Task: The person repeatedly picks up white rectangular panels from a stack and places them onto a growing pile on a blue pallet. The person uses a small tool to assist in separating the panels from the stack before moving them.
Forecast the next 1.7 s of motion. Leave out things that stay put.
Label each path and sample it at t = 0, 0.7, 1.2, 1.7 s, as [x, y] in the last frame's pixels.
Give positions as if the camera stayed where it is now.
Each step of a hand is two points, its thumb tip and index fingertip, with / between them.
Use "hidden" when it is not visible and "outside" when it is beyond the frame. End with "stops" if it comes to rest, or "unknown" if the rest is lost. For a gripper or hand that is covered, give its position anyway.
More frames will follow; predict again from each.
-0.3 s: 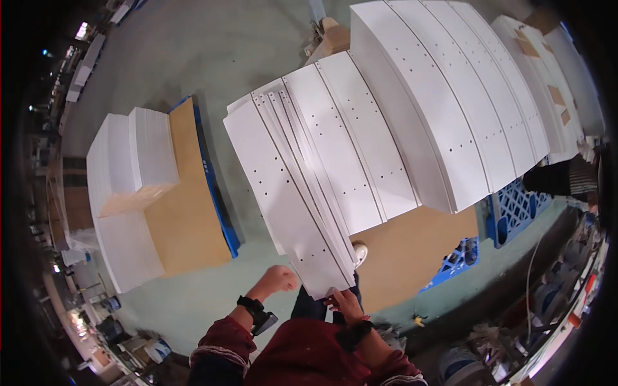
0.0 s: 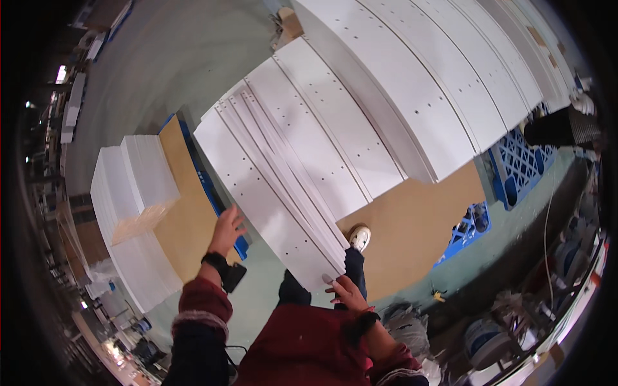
bunch of white drilled panels: [265, 203] [262, 187] [268, 190] [265, 194]
left hand: [233, 209]/[239, 207] [224, 141]/[236, 142] [214, 94]/[226, 96] [213, 97]/[223, 101]
right hand: [333, 285]/[330, 278] [337, 277]/[339, 264] [354, 280]/[344, 260] [352, 272]/[335, 255]

